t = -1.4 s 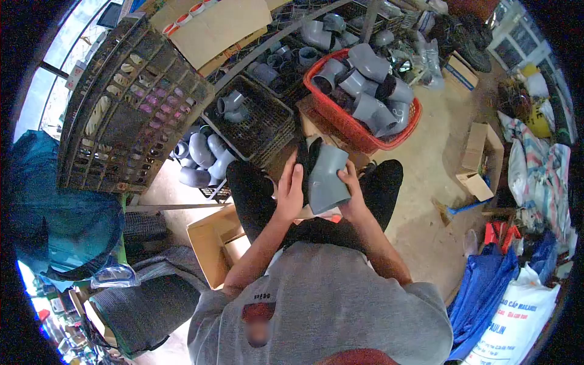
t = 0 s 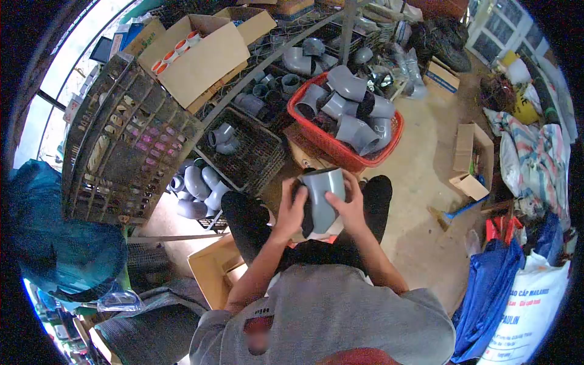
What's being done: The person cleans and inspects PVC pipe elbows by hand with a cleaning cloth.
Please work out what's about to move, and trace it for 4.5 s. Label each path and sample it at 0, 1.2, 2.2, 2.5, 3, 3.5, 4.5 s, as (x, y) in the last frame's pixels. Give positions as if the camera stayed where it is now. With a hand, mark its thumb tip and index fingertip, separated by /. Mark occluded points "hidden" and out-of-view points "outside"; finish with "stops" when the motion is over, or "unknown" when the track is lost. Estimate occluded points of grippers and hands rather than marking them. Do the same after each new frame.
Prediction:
black cleaning cloth: (304, 203) (306, 221) (276, 193) (285, 211) (287, 218) (299, 200) (313, 170)
glossy gray PVC elbow: (322, 198) (317, 188) (352, 158) (318, 99) (317, 112) (324, 116) (324, 116)
left hand: (303, 188)/(300, 179) (322, 223)/(315, 205) (277, 207)/(272, 195) (285, 219)/(279, 212) (288, 227)/(283, 216) (299, 199)/(295, 195) (226, 138)/(220, 138)
right hand: (328, 192)/(343, 170) (332, 173)/(328, 170) (370, 148)/(355, 142) (310, 113)/(323, 80) (313, 127)/(324, 98) (307, 209)/(307, 200) (320, 174)/(320, 165)

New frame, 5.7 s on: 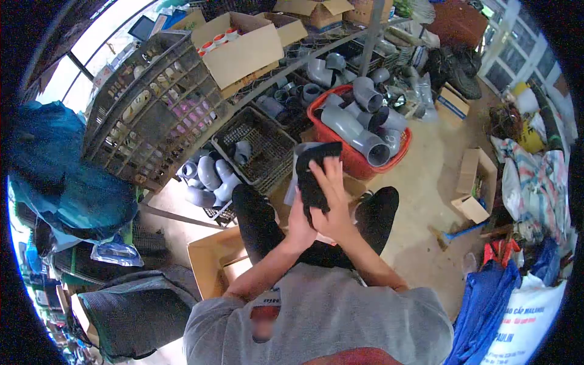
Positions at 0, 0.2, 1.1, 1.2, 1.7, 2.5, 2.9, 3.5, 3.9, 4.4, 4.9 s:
black cleaning cloth: (313, 178) (308, 172) (337, 154) (329, 166) (315, 180) (324, 192) (354, 146) (337, 178) (329, 175) (334, 182) (344, 171)
gray PVC elbow marked 20: (299, 169) (279, 165) (312, 182) (307, 178) (291, 166) (307, 159) (306, 148) (306, 155) (305, 155) (314, 160) (322, 185)
left hand: (296, 190)/(315, 176) (273, 178)/(296, 164) (291, 190)/(307, 181) (283, 186)/(302, 178) (271, 179)/(294, 168) (289, 171)/(297, 158) (308, 183)/(310, 172) (307, 166)/(303, 164) (320, 178)/(310, 168) (295, 166)/(289, 158) (321, 206)/(309, 164)
right hand: (306, 209)/(310, 166) (306, 196)/(318, 158) (371, 169)/(352, 142) (343, 177)/(342, 147) (316, 197)/(315, 171) (334, 190)/(336, 165) (352, 180)/(346, 152) (325, 169)/(332, 171) (327, 155)/(329, 162) (347, 165)/(341, 174) (350, 145)/(342, 150)

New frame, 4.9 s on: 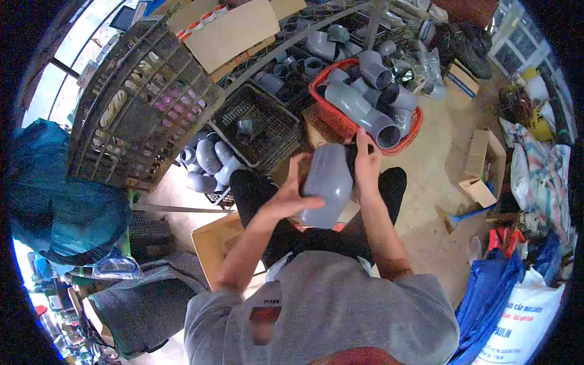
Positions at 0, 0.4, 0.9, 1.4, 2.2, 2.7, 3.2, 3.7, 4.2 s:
black cleaning cloth: (351, 160) (321, 171) (340, 156) (328, 163) (332, 172) (324, 168) (326, 165) (339, 140) (341, 160)
gray PVC elbow marked 20: (328, 185) (304, 176) (321, 188) (310, 168) (269, 146) (266, 150) stops
gray PVC elbow: (245, 130) (245, 130) (245, 130) (245, 130) (245, 130) (243, 131) (251, 119) (321, 163) (324, 177)
left hand: (326, 204)/(312, 154) (311, 186)/(296, 149) (330, 216)/(295, 157) (309, 174)/(296, 161) (270, 155)/(262, 139) (247, 135)/(234, 132) (247, 119)/(250, 123) (332, 175)/(329, 150) (332, 199)/(318, 155)
right hand: (358, 131)/(350, 136) (322, 186)/(310, 160) (348, 158)/(331, 153) (329, 170)/(333, 156) (347, 167)/(335, 166) (339, 164)/(324, 167) (341, 161)/(324, 165) (347, 157)/(351, 134) (342, 171)/(337, 160)

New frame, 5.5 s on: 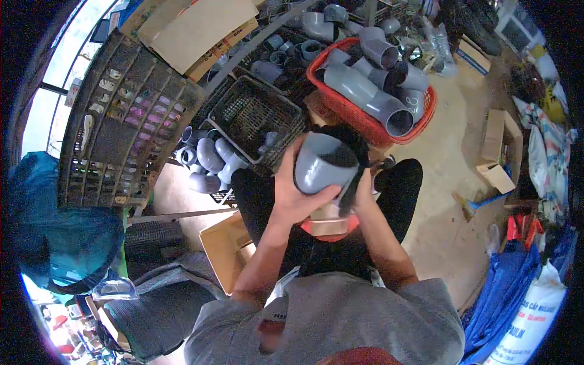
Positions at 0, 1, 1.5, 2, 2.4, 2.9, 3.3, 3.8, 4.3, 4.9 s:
black cleaning cloth: (352, 155) (334, 191) (324, 211) (338, 221) (320, 204) (348, 227) (322, 205) (349, 207) (365, 183) (331, 216)
gray PVC elbow: (324, 166) (329, 202) (310, 161) (300, 175) (316, 167) (285, 194) (300, 213) (320, 236) (324, 193) (302, 196)
left hand: (335, 181)/(300, 135) (346, 230)/(336, 169) (302, 155)/(286, 148) (272, 185)/(287, 153) (299, 158)/(298, 147) (270, 218)/(251, 135) (330, 233)/(328, 161) (295, 232)/(321, 156) (301, 192)/(304, 172) (281, 198)/(291, 178)
right hand: (352, 156)/(335, 147) (333, 187)/(322, 176) (317, 209)/(329, 192) (364, 169)/(317, 166) (307, 204)/(310, 186) (362, 196)/(336, 189) (330, 225)/(339, 212) (347, 201)/(336, 188) (360, 180)/(358, 178) (333, 177)/(327, 178)

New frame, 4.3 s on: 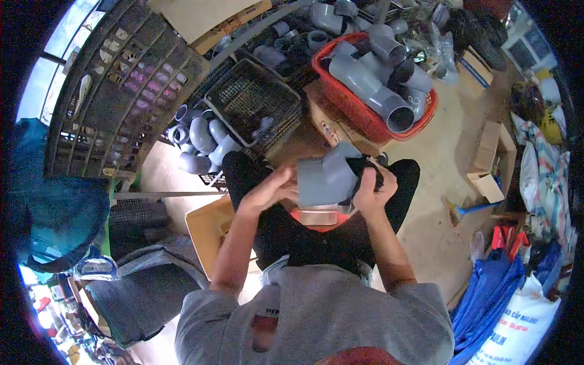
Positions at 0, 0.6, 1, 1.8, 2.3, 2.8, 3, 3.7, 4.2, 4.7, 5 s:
black cleaning cloth: (367, 172) (330, 205) (327, 195) (355, 158) (353, 159) (320, 167) (296, 172) (346, 154) (350, 128) stops
gray PVC elbow: (327, 177) (308, 185) (301, 185) (265, 109) (272, 115) (248, 104) stops
gray PVC elbow: (393, 111) (393, 111) (393, 111) (393, 111) (393, 111) (393, 111) (393, 111) (393, 111) (391, 106) (372, 132) (331, 158)
left hand: (300, 175)/(303, 156) (278, 180)/(293, 160) (283, 177)/(292, 159) (260, 106)/(262, 112) (273, 120)/(268, 121) (319, 170)/(318, 161) (292, 171)/(290, 163) (343, 153)/(340, 149) (334, 164)/(337, 161) (321, 159)/(320, 140) (326, 176)/(318, 156)
right hand: (362, 169)/(360, 167) (334, 164)/(326, 165) (325, 162)/(318, 169) (350, 152)/(355, 150) (348, 160)/(351, 155) (321, 162)/(323, 160) (331, 180)/(337, 162) (358, 169)/(367, 151) (387, 118)/(418, 102) (375, 144)/(405, 97) (333, 134)/(344, 108)

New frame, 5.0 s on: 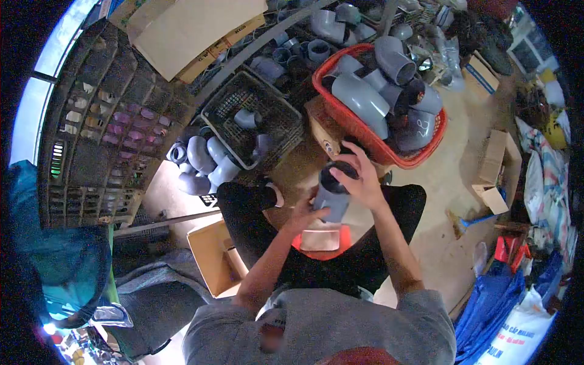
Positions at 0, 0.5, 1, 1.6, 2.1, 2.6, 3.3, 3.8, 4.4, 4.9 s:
glossy gray PVC elbow: (361, 102) (361, 98) (371, 103) (274, 162) (248, 118) (250, 139) stops
gray PVC elbow: (334, 190) (259, 118) (275, 126) stops
gray PVC elbow marked 28: (417, 129) (417, 129) (417, 129) (417, 129) (417, 129) (417, 129) (421, 131) (333, 186) (260, 102) (271, 115)
gray PVC elbow: (423, 97) (423, 97) (423, 97) (423, 97) (423, 97) (423, 97) (423, 97) (423, 97) (423, 97) (415, 125)
left hand: (328, 210)/(320, 187) (259, 114)/(253, 126) (281, 126)/(276, 132) (263, 160)/(270, 156) (251, 128)/(228, 121) (257, 142)/(250, 135) (300, 164)/(299, 158) (322, 192)/(328, 147) (261, 108)/(244, 93) (272, 127)/(264, 105)
right hand: (336, 171)/(348, 142) (380, 110)/(380, 115) (383, 135)/(384, 135) (308, 193)/(301, 177) (426, 191)/(428, 180) (424, 157)/(430, 145) (413, 133)/(447, 127) (341, 202)/(345, 152) (413, 171)/(415, 161) (427, 122)/(437, 103)

